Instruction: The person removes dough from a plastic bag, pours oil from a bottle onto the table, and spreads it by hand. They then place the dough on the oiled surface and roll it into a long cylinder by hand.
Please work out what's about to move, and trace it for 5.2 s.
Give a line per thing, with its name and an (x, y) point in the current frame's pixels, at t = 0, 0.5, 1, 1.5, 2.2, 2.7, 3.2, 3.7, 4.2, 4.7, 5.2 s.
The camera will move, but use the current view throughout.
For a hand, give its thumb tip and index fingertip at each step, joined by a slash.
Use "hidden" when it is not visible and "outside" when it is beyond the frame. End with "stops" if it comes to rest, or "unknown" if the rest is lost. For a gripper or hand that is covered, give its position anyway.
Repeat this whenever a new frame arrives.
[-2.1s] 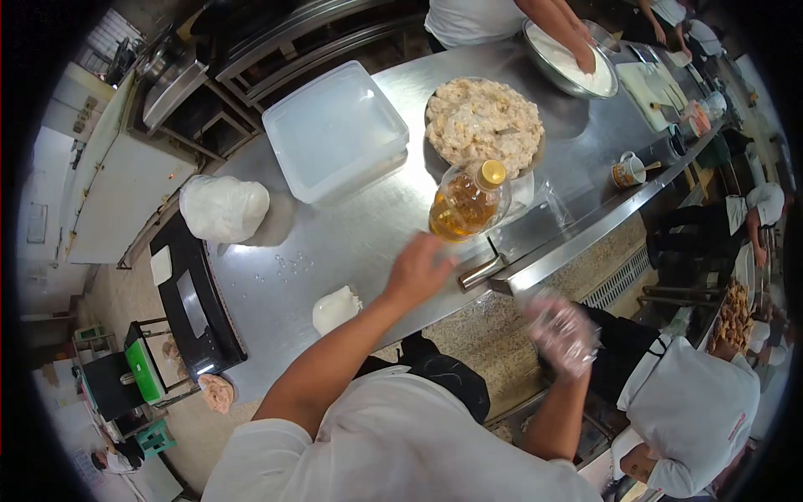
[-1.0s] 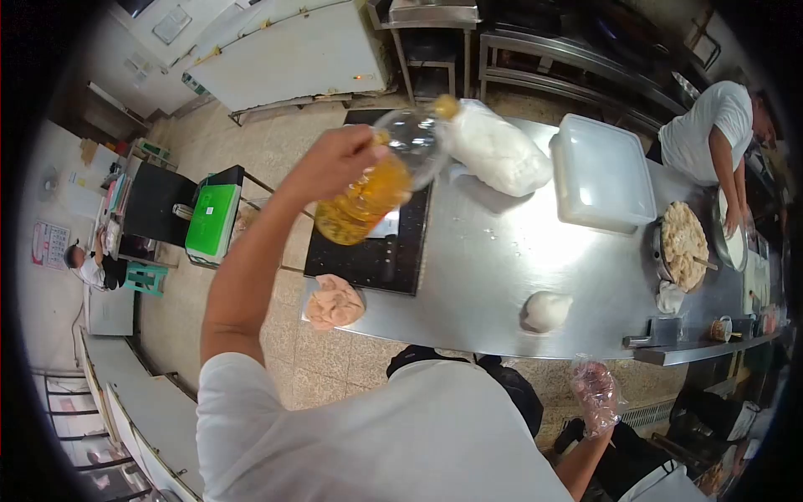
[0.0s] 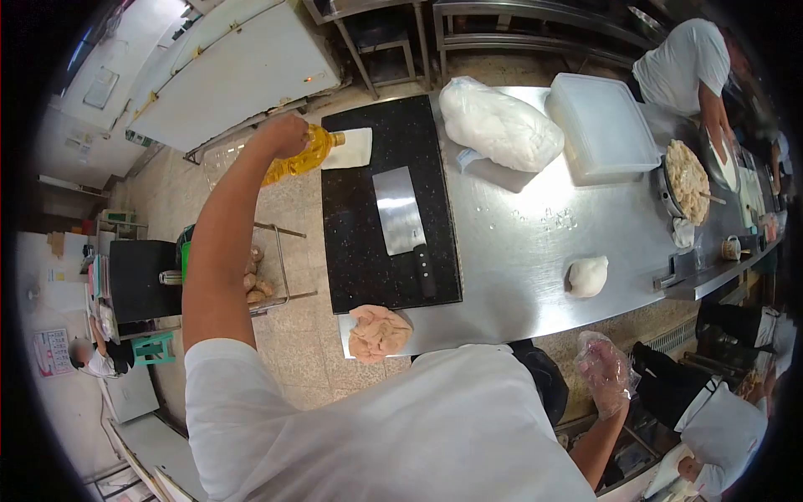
clear plastic bottle of yellow oil: (286, 161) (285, 163) (291, 168) (270, 150) (264, 139) (248, 147) (243, 143) (246, 120) (225, 126) (231, 122) (239, 129)
left hand: (306, 141)/(296, 135) (301, 143)/(290, 136) (316, 149)/(292, 138) (318, 149)/(303, 135) (313, 136)/(298, 123) (295, 143)/(282, 131) (296, 142)/(283, 126) (307, 118)/(293, 99) (285, 121)/(272, 103) (291, 117)/(278, 99) (299, 122)/(284, 106)

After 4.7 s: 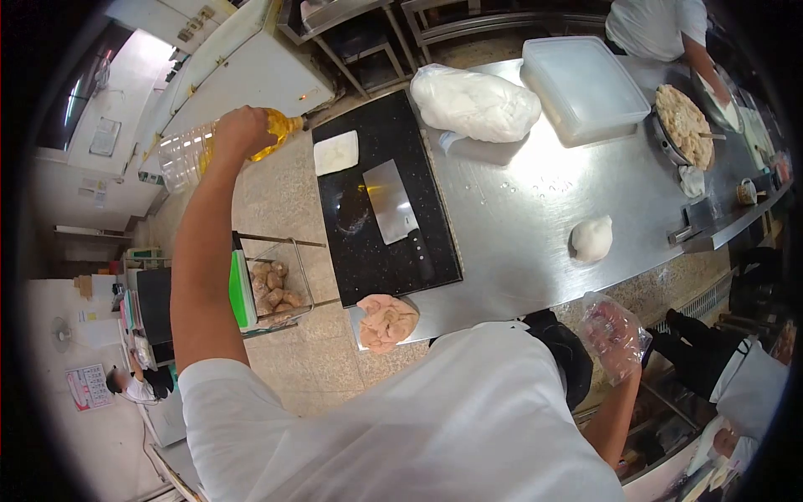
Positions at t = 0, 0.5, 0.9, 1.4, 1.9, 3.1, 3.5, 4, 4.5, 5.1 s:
clear plastic bottle of yellow oil: (221, 148) (229, 152) (231, 150) (304, 147) (492, 147) (554, 107) (531, 106) (529, 107) (564, 88) (593, 82)
small lump of white dough: (591, 238) (591, 238) (591, 238) (591, 238) (591, 238) (590, 245) (570, 243) (566, 241) stops
left hand: (271, 134)/(258, 121) (279, 137)/(264, 126) (282, 133)/(267, 122) (348, 131)/(326, 117) (564, 168)/(544, 151) (620, 151)/(609, 140) (585, 146)/(576, 138) (586, 150)/(577, 141) (620, 137)/(611, 127) (643, 140)/(634, 126)
right hand: (587, 328)/(594, 312) (585, 332)/(592, 319) (588, 341)/(595, 326) (596, 325)/(602, 311) (650, 291)/(652, 275) (614, 261)/(606, 225) (589, 245)/(581, 219) (582, 236)/(573, 219) stops

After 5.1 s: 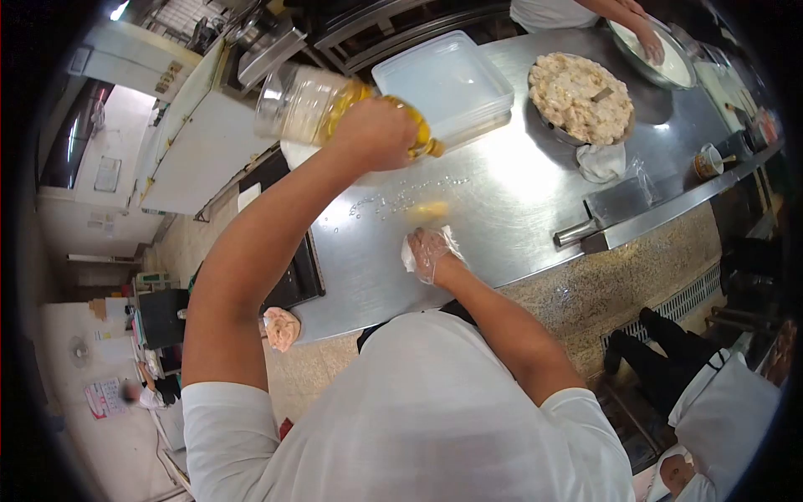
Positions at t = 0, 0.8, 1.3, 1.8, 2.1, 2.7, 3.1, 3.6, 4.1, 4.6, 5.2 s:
clear plastic bottle of yellow oil: (341, 115) (542, 147) (554, 160) stops
small lump of white dough: (423, 252) (429, 221) (433, 201) (416, 266) (398, 256) (399, 247) (406, 251) (408, 269) (399, 240) (421, 262) (421, 256)
left hand: (401, 150)/(392, 138) (544, 155)/(527, 155) (350, 317)/(355, 312) (352, 306)/(362, 300) (402, 263)/(402, 243) (389, 235)/(390, 216) (368, 261)/(361, 242) (376, 255)/(372, 238) (384, 207)/(378, 192) (397, 265)/(395, 255) (380, 267)/(368, 239)
right hand: (416, 253)/(412, 232) (411, 261)/(408, 241) (410, 200)/(413, 186) (391, 278)/(392, 260) (375, 260)/(380, 244) (391, 234)/(390, 212) (395, 230)/(403, 213) (376, 262)/(378, 250) (364, 225)/(367, 216) (378, 273)/(379, 256) (422, 232)/(423, 218)

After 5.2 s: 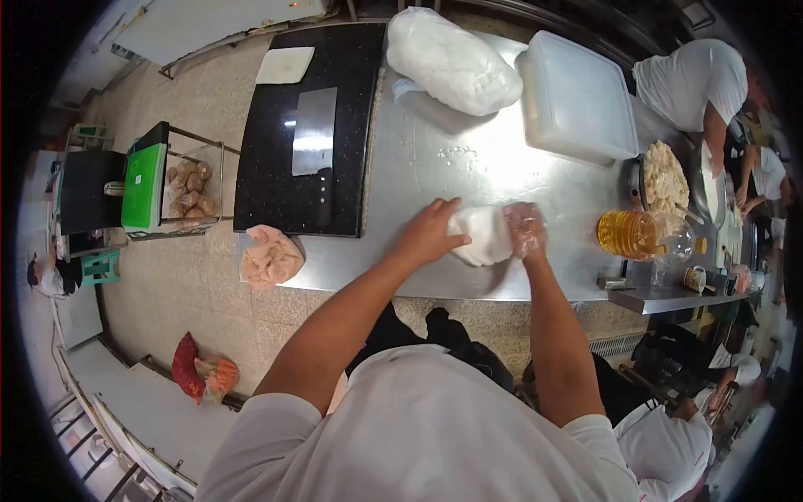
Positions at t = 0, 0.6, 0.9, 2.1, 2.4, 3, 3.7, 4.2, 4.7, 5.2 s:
small lump of white dough: (481, 235) (467, 227) (492, 199) (474, 238) (478, 234) (482, 250) (479, 253) (495, 245) (490, 261) (496, 241)
left hand: (466, 238)/(458, 197) (456, 229)/(449, 212) (489, 190)/(479, 162) (462, 265)/(456, 224) (475, 259)/(450, 205) (514, 253)/(517, 230) (499, 213)/(498, 204) (535, 248)/(534, 234) (506, 230)/(505, 208) (506, 242)/(506, 224)
right hand: (503, 216)/(509, 202) (446, 214)/(456, 201) (447, 189)/(454, 177) (457, 226)/(471, 225) (458, 207)/(471, 205) (455, 250)/(465, 229) (471, 243)/(478, 228) (488, 225)/(496, 213) (498, 238)/(503, 235) (462, 233)/(470, 215)

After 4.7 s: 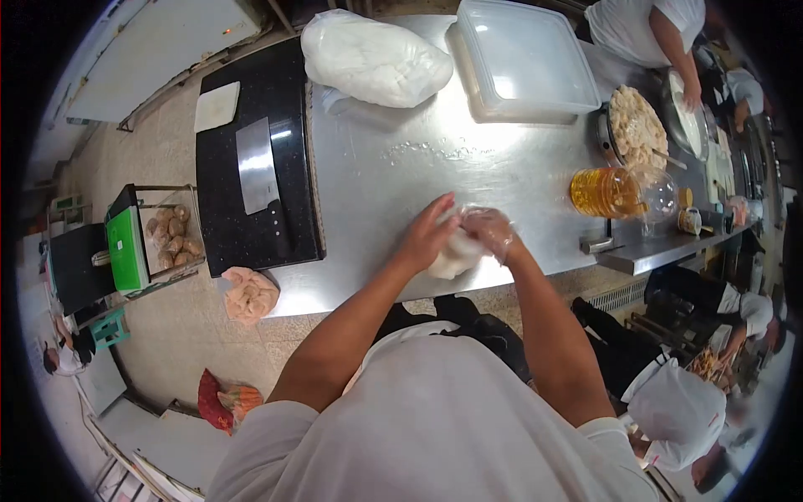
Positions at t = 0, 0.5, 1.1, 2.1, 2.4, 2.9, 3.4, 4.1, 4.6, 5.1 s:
small lump of white dough: (455, 254) (459, 232) (461, 252) (451, 248) (443, 239) (441, 233) (438, 247) (444, 242) (441, 207) (485, 241)
left hand: (462, 222)/(459, 197) (467, 232)/(464, 214) (477, 208)/(469, 196) (457, 205)/(449, 198) (453, 238)/(446, 214) (455, 190)/(443, 182) (488, 238)/(479, 219) (450, 208)/(442, 192) (475, 206)/(470, 183) (478, 218)/(473, 209)
right hand: (461, 228)/(466, 223) (424, 229)/(429, 209) (444, 240)/(447, 224) (444, 218)/(448, 213) (412, 235)/(417, 216) (418, 214)/(420, 189) (438, 228)/(440, 211) (431, 224)/(435, 216) (429, 203)/(432, 184) (448, 247)/(452, 214)

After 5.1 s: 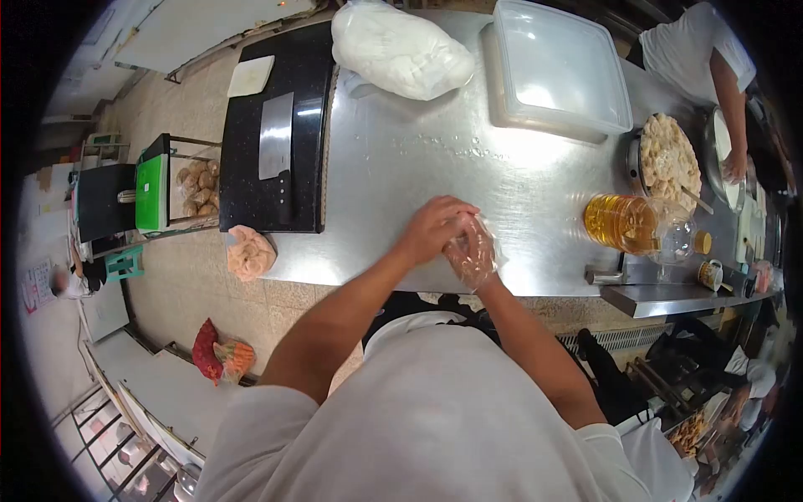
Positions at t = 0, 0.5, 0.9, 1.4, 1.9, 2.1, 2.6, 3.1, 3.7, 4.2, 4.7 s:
small lump of white dough: (477, 246) (463, 217) (447, 238) (445, 231) (456, 251) (454, 260) (453, 212) (439, 261) (483, 225) (455, 241) (473, 216)
left hand: (471, 221)/(471, 212) (515, 218)/(513, 188) (456, 208)/(448, 196) (475, 225)/(473, 200) (469, 230)/(450, 211) (471, 252)/(456, 229) (497, 217)/(497, 185) (453, 251)/(448, 231) (536, 228)/(539, 203) (461, 234)/(450, 207) (513, 180)/(508, 172)
right hand: (439, 245)/(449, 212) (477, 198)/(484, 180) (436, 215)/(445, 207) (439, 211)/(447, 213) (436, 233)/(442, 222) (429, 249)/(435, 232) (449, 206)/(459, 184) (426, 240)/(448, 231) (499, 205)/(516, 197) (426, 240)/(434, 222) (471, 196)/(478, 179)

